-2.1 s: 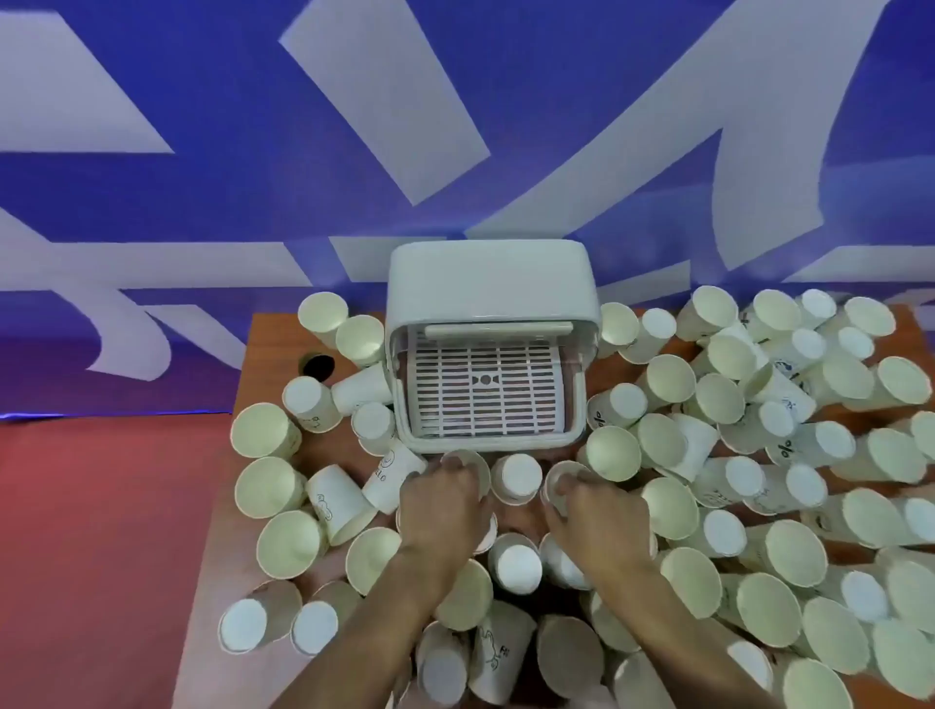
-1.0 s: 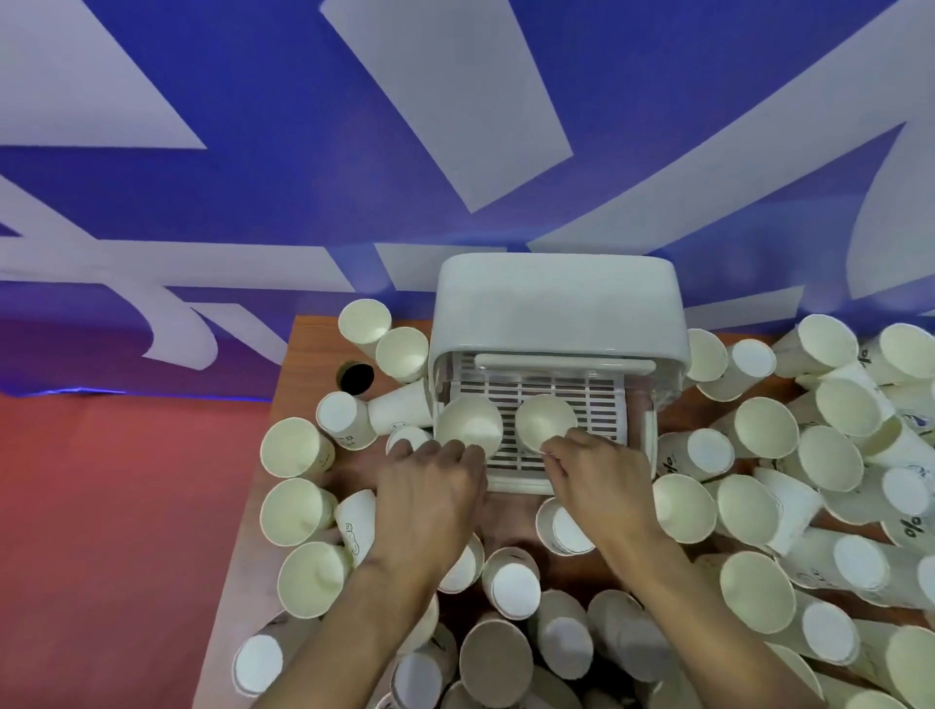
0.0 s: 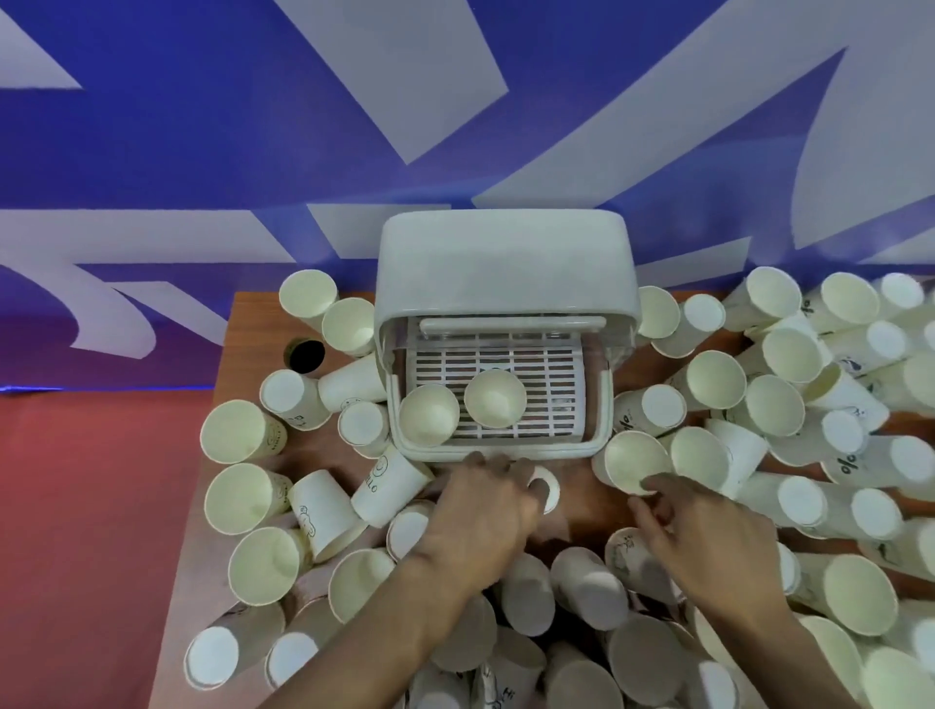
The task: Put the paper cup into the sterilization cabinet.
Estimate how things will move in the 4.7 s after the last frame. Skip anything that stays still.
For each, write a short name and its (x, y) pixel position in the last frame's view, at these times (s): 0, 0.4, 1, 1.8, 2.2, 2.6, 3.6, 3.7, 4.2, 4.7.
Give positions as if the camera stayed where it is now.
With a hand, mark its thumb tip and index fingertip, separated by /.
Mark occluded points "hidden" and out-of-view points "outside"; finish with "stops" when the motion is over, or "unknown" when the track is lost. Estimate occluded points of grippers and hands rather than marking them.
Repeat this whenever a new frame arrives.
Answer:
white paper cup: (541, 490) hidden hidden (552, 486) (459, 421) (419, 408) (426, 412) (428, 411) (437, 413) (437, 413)
white paper cup: (634, 462) (623, 474) (595, 486) (603, 489) (593, 494) (526, 392) (495, 399) (494, 398) (482, 399) (482, 399)
white paper cup with percent sign: (652, 409) (652, 409) (652, 409) (652, 409) (652, 409) (652, 409) (652, 409) (652, 409) (677, 408) (647, 444)
left hand: (493, 533)/(507, 508) (516, 498)/(542, 458) (521, 484)/(525, 463) (516, 535)/(522, 517) (459, 458)/(452, 463) (412, 452)/(406, 455) (408, 476)/(407, 472) (422, 453)/(415, 451) (645, 418)/(691, 374) (645, 511)/(640, 448)
right hand: (638, 504)/(651, 494) (626, 528)/(639, 533) (598, 517)/(602, 517) (576, 527)/(575, 489) (592, 545)/(598, 543) (538, 429)/(530, 432) (482, 436)/(492, 425) (507, 433)/(513, 426) (654, 466)/(675, 469) (673, 468)/(682, 478)

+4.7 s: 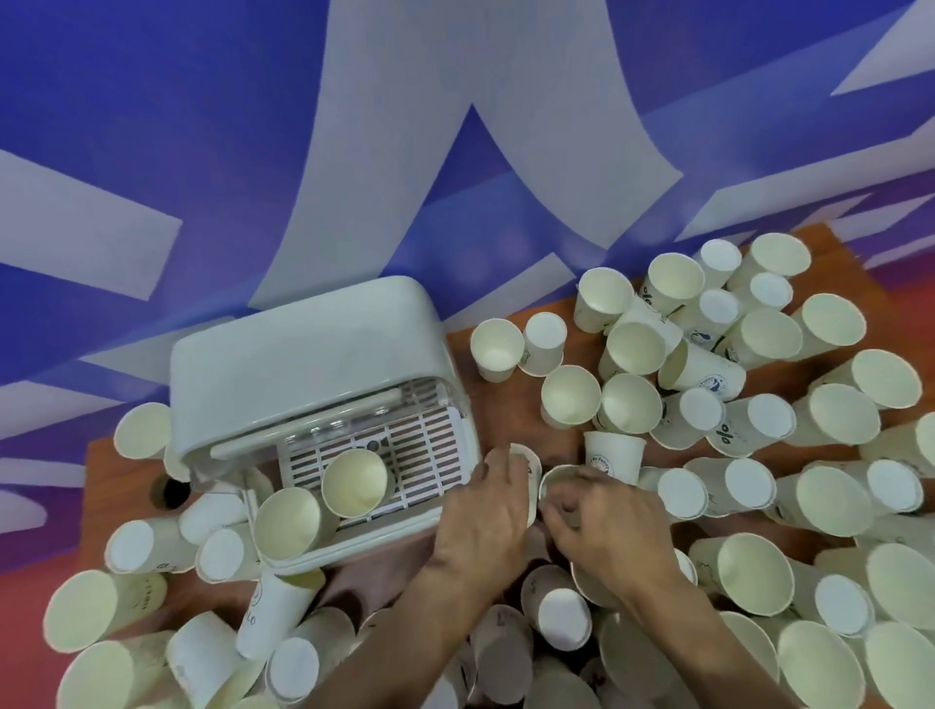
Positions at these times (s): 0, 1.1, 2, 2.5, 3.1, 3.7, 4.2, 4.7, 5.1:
white paper cup with percent sign: (523, 479) (530, 546) (237, 540) (263, 522) (290, 497) (278, 505) stops
white paper cup: (564, 490) (559, 468) (364, 482) (351, 477) (361, 476) (349, 485) stops
white paper cup: (307, 655) (307, 655) (307, 655) (307, 655) (307, 655) (307, 655) (317, 644) (356, 605) (350, 607)
white paper cup with blue logo: (409, 649) (409, 649) (409, 649) (409, 649) (409, 649) (409, 649) (397, 619) (427, 580) (426, 595)
left hand: (533, 553)/(513, 488) (523, 488)/(507, 480) (250, 608)/(243, 618) (271, 597)/(260, 604) (273, 587)/(265, 577) (256, 681)/(285, 610) (324, 662)/(296, 612) (381, 687)/(335, 625) (345, 592)/(320, 590)
right hand: (543, 502)/(558, 507) (532, 481)/(537, 484) (378, 522)/(379, 528) (390, 535)/(377, 541) (377, 532)/(372, 532) (342, 644)/(348, 619) (338, 677)/(352, 622) (373, 636)/(402, 574) (362, 616)/(411, 578)

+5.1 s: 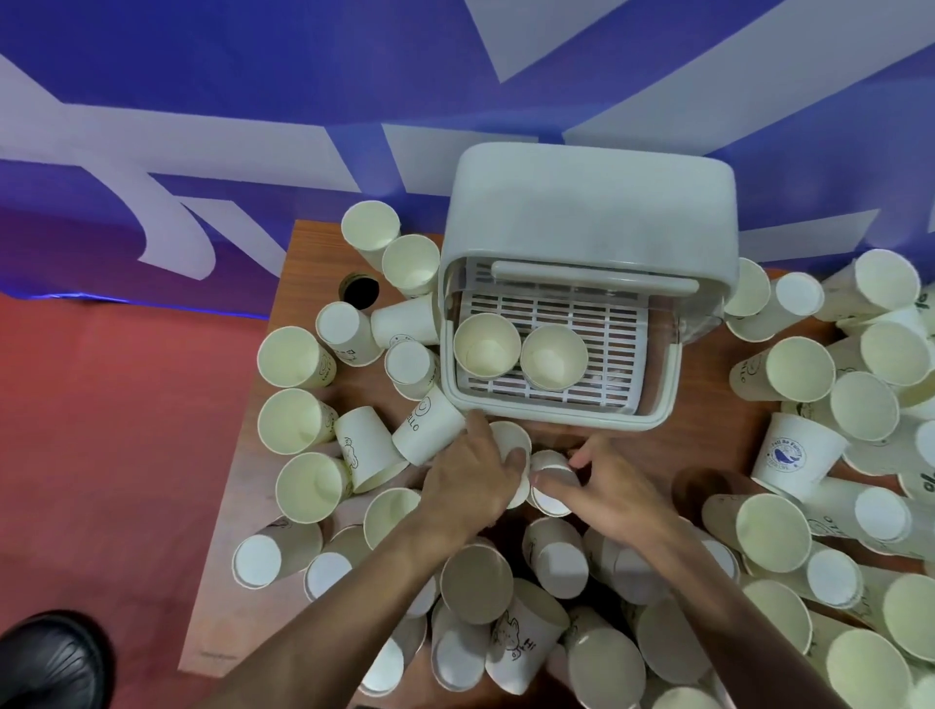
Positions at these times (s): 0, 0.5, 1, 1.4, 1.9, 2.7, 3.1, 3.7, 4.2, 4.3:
white paper cup: (508, 460) (505, 457) (521, 481) (512, 457) (469, 338) (484, 340) (478, 330) (478, 330) (478, 330) hidden
white paper cup with blue logo: (552, 484) (549, 484) (568, 495) (588, 458) (567, 352) (551, 348) (540, 346) stops
white paper cup: (371, 231) (371, 231) (371, 231) (371, 231) (371, 231) (371, 231) (371, 231) (367, 226) (290, 201) (301, 225)
white paper cup: (412, 265) (412, 265) (412, 265) (412, 265) (412, 265) (412, 265) (412, 265) (407, 253) (368, 222) (385, 241)
left hand: (518, 447)/(487, 435) (515, 441)/(492, 429) (526, 449)/(498, 427) (515, 485)/(496, 478) (461, 385)/(460, 388) (466, 406)/(463, 403) (318, 291)/(325, 287) (345, 250)/(353, 252) (272, 251)/(265, 256) (282, 286)/(279, 280)
right hand: (530, 473)/(571, 463) (561, 458)/(554, 465) (578, 449)/(572, 454) (583, 474)/(580, 459) (578, 390)/(568, 383) (548, 375)/(542, 374) (401, 329)/(387, 310) (399, 271)/(395, 262) (362, 273)/(357, 261) (381, 289)/(377, 281)

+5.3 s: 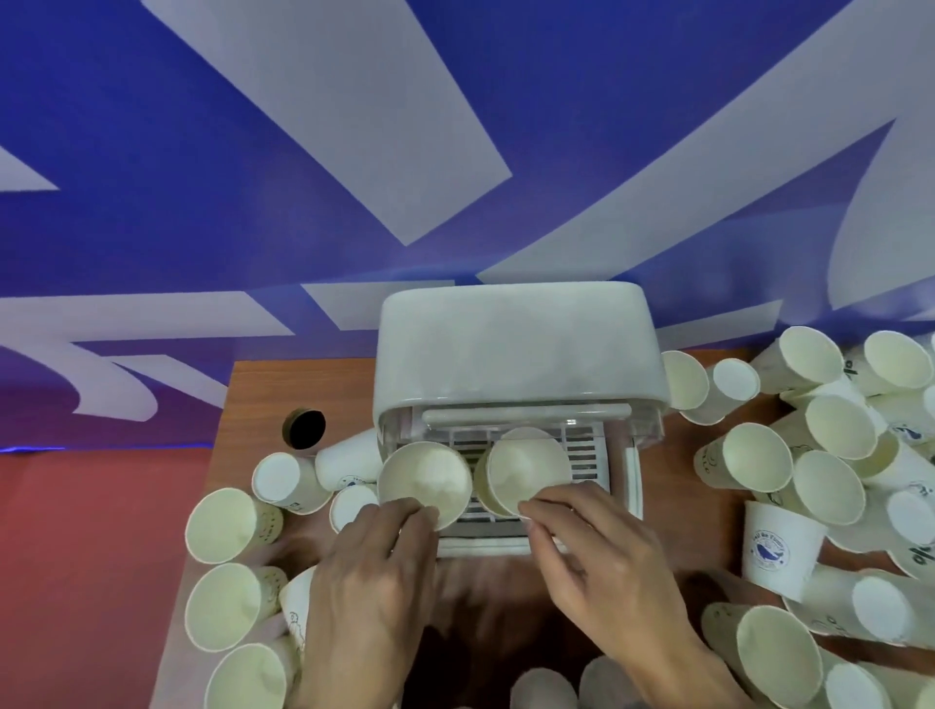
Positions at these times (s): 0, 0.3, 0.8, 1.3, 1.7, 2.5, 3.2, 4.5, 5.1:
white paper cup: (526, 471) (513, 476) (492, 478) (492, 478) (492, 478) (492, 478) (492, 478) hidden hidden
white paper cup: (231, 605) (231, 605) (231, 605) (223, 604) (250, 594) (343, 578) (421, 481) (437, 477) (437, 477)
white paper cup: (231, 525) (231, 525) (231, 525) (215, 525) (233, 520) (434, 516) (531, 475) (491, 485) (491, 485)
white paper cup: (250, 678) (250, 678) (250, 678) (250, 678) (250, 678) (250, 678) (250, 678) (250, 678) (256, 659)
left hand: (414, 538)/(423, 520) (446, 513)/(434, 516) (402, 516)/(396, 527) (183, 606)/(190, 592) (174, 684)/(198, 670) (291, 647)/(296, 654) (414, 527)/(413, 541) outside outside
right hand: (541, 516)/(528, 506) (524, 515)/(520, 501) (481, 525)/(472, 509) (279, 533)/(235, 531) (306, 545)/(271, 554) (432, 586)/(414, 582) (554, 525)/(539, 520) outside/(273, 699) outside

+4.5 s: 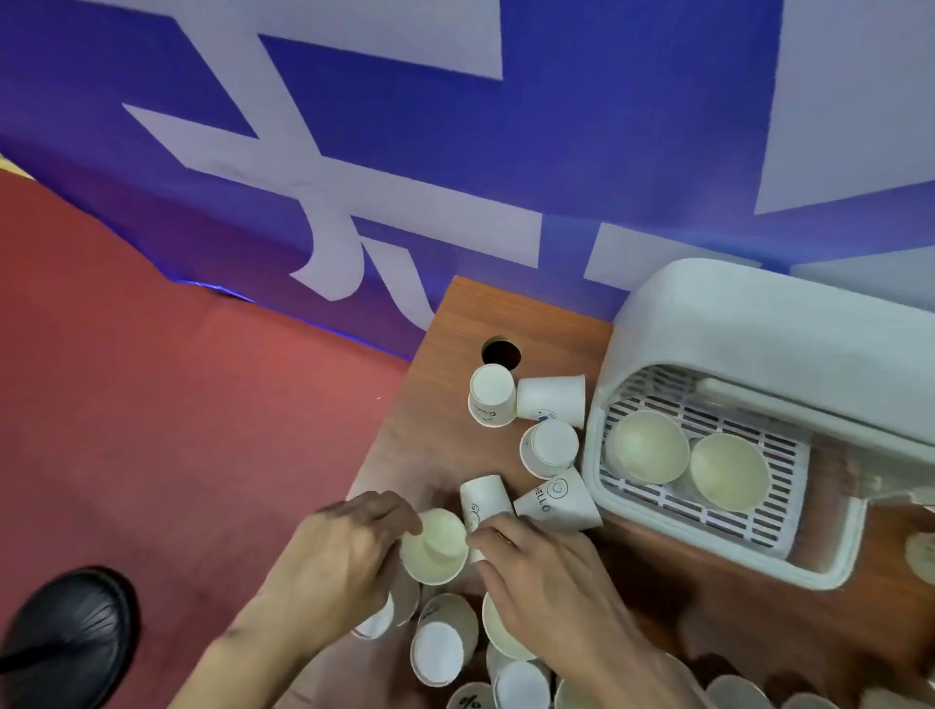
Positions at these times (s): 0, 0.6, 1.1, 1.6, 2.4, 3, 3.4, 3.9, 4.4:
white paper cup: (384, 607) (364, 569) (366, 596) (535, 459) (681, 449) (642, 441) (653, 446) stops
white paper cup: (434, 545) (420, 528) (409, 511) (636, 500) (772, 482) (733, 467) stops
white paper cup with bear print: (492, 395) (492, 395) (492, 395) (492, 395) (492, 395) (492, 395) (492, 395) (497, 392) (426, 388)
white paper cup: (549, 447) (549, 447) (549, 447) (549, 447) (549, 447) (549, 447) (543, 445) (535, 442) (504, 440)
left hand: (389, 550)/(413, 540) (387, 596)/(362, 562) (371, 581)/(356, 572) (541, 509)/(537, 508) (680, 493)/(676, 482) (635, 478)/(627, 484) (626, 453)/(616, 450) (508, 404)/(489, 356) (427, 420)/(407, 387)
right hand: (493, 584)/(474, 561) (441, 590)/(433, 584) (438, 565)/(427, 571) (636, 560)/(625, 544) (779, 538)/(765, 520) (729, 515)/(723, 504) (713, 500)/(707, 484) (542, 448)/(545, 420) (503, 426)/(532, 409)

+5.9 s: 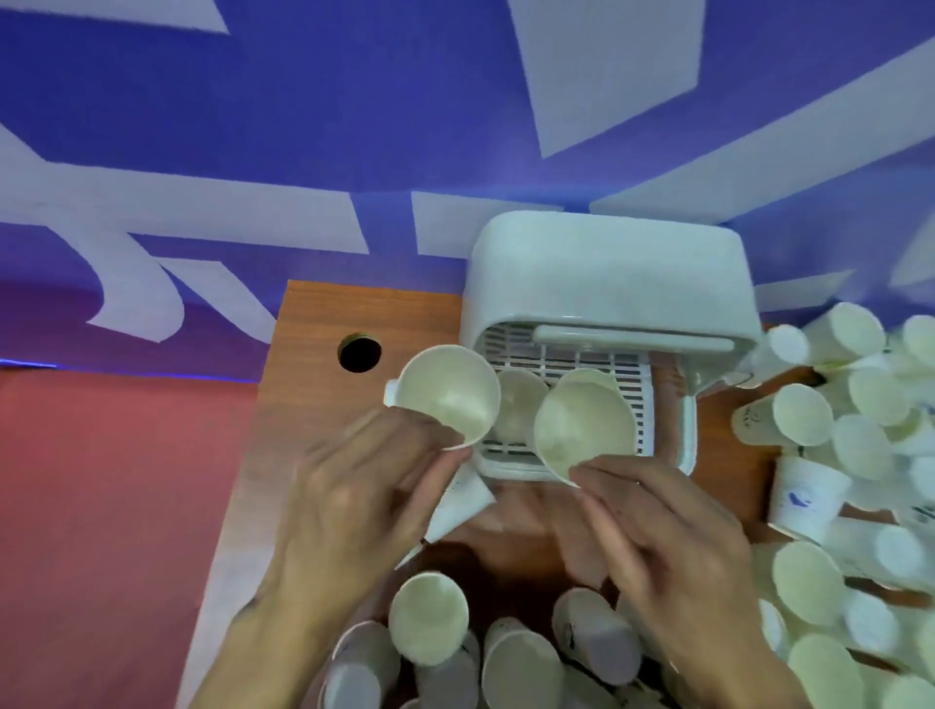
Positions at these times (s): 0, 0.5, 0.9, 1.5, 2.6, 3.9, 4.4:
white paper cup with bear print: (447, 395) (515, 406) (512, 396) (511, 401) (511, 401) hidden hidden
white paper cup: (584, 430) (620, 410) (592, 397) (578, 397) (578, 397) (578, 397) hidden
white paper cup with blue logo: (392, 392) (392, 392) (392, 392) (392, 392) (345, 406) (520, 411) (514, 399)
white paper cup with HELLO smiley: (459, 501) (459, 501) (459, 501) (459, 501) (411, 455) (610, 418) (574, 404)
left hand: (456, 445)/(447, 445) (523, 450)/(517, 450) (521, 433)/(516, 425) (456, 403)/(456, 398) (345, 445)/(326, 403) (525, 458)/(532, 449) (525, 431)/(520, 429)
right hand: (591, 491)/(580, 472) (627, 457)/(620, 445) (595, 435)/(593, 421) (561, 459)/(552, 444) (401, 454)/(430, 398) (651, 467)/(637, 448) (597, 437)/(590, 430)

